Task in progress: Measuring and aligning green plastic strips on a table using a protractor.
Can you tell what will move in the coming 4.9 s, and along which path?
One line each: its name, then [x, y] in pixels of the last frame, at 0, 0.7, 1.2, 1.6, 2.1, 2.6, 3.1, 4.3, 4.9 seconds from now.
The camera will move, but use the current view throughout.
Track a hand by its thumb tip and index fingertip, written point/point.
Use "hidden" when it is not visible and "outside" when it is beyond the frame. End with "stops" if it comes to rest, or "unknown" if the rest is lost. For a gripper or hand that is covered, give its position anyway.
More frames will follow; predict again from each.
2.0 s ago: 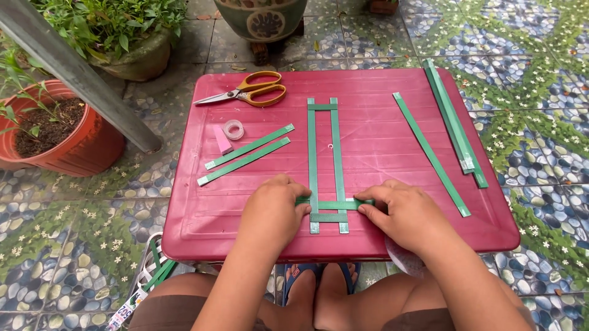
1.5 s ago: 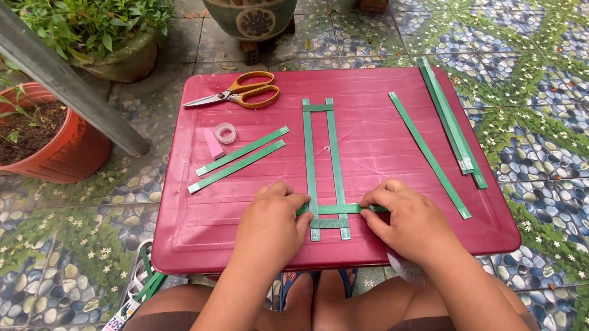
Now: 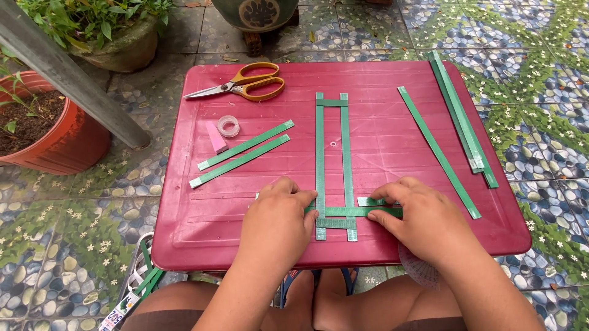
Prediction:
short green plastic strip: [375, 201] [371, 197] [369, 200] [370, 199] [368, 200] [367, 201] hidden [366, 197] [362, 200]
short green plastic strip: [259, 196] [260, 200] [259, 200] [259, 199] [262, 200] [265, 202] hidden [295, 198] [295, 202]
left hand: [310, 216]/[311, 199] [324, 224]/[313, 206] [323, 223]/[314, 207] [312, 219]/[314, 201] [297, 222]/[303, 223] [298, 229]/[304, 224] [305, 220]/[305, 208] [287, 195]/[289, 190] [287, 201]/[291, 198]
right hand: [376, 214]/[373, 198] [375, 209]/[373, 202] [377, 212]/[374, 206] [378, 212]/[373, 204] [378, 212]/[372, 204] [377, 215]/[374, 206] [380, 220]/[371, 209] [389, 212]/[375, 203] [384, 213]/[371, 204]

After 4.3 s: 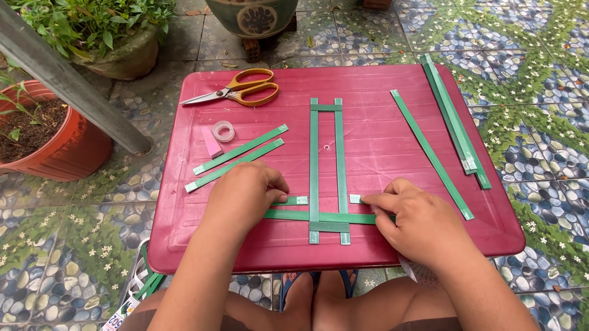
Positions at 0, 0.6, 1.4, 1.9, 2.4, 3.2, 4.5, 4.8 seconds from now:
translucent purple protractor: [418, 272] [416, 273] [416, 275] [415, 275] [415, 272] [422, 276] [425, 274] [429, 277]
short green plastic strip: [359, 199] [355, 202] [355, 206] [355, 205] [361, 207] [367, 206] [372, 210] [366, 209]
left hand: [280, 198]/[282, 193] [280, 204]/[284, 201] [281, 202]/[290, 201] stops

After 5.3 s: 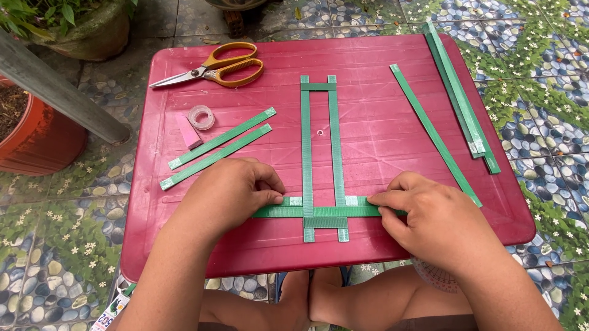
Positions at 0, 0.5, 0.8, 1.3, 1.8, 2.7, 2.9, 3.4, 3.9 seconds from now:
translucent purple protractor: [435, 276] [444, 271] [480, 265] [478, 268] [475, 269] [474, 268] [475, 268] [475, 268] [480, 269]
long green plastic strip: [324, 211] [324, 211] [324, 211] [357, 211] [358, 210] stops
short green plastic strip: [364, 200] [376, 201] stops
short green plastic strip: [285, 201] [285, 201] [268, 201] stops
left hand: [275, 200]/[281, 197] [278, 199]/[280, 197] [293, 185]/[293, 187] [354, 230]/[355, 212] [355, 232]/[353, 212] [355, 233]/[350, 213] [359, 235]/[352, 207] stops
right hand: [387, 211]/[371, 202] [399, 202]/[381, 190] [430, 201]/[413, 187] [412, 209]/[416, 203] [412, 212]/[402, 193] [411, 211]/[406, 199] [412, 212]/[406, 200] [413, 212]/[407, 200] [423, 213]/[406, 200]

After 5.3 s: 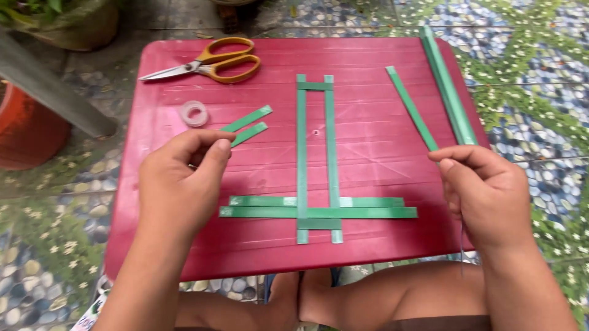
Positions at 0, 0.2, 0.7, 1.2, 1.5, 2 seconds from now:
translucent purple protractor: [461, 248] [462, 234] [459, 251] [448, 252] [434, 258] [428, 263]
left hand: [223, 145]/[234, 142] [236, 148]/[248, 144] [224, 145]/[233, 139] [223, 145]/[232, 139] [231, 153]/[240, 150] [249, 166]/[257, 162]
right hand: [446, 162]/[434, 158] [453, 156]/[443, 154] [425, 179]/[415, 176] [414, 184]/[407, 179] [396, 187]/[389, 182] [384, 192]/[377, 187]

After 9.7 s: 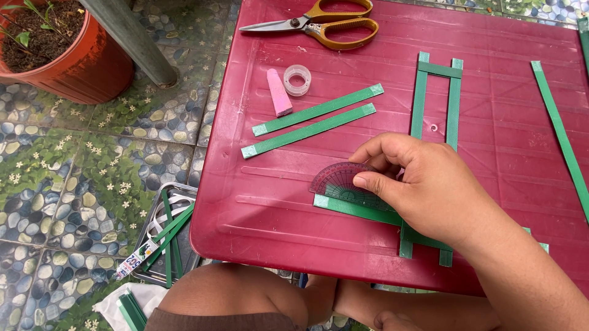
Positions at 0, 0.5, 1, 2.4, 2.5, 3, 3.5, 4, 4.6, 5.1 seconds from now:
translucent purple protractor: [348, 185] [348, 185] [348, 184] [344, 184] [344, 183] [344, 183] [345, 184] [344, 184] [350, 182] [557, 207]
right hand: [357, 179]/[354, 167] [357, 179]/[352, 167] [357, 178]/[352, 166] [353, 178]/[351, 164] [353, 178]/[350, 165] [354, 177]/[352, 164] [354, 178]/[351, 165] [354, 178]/[350, 165] [363, 173]/[359, 158] outside/[586, 174]

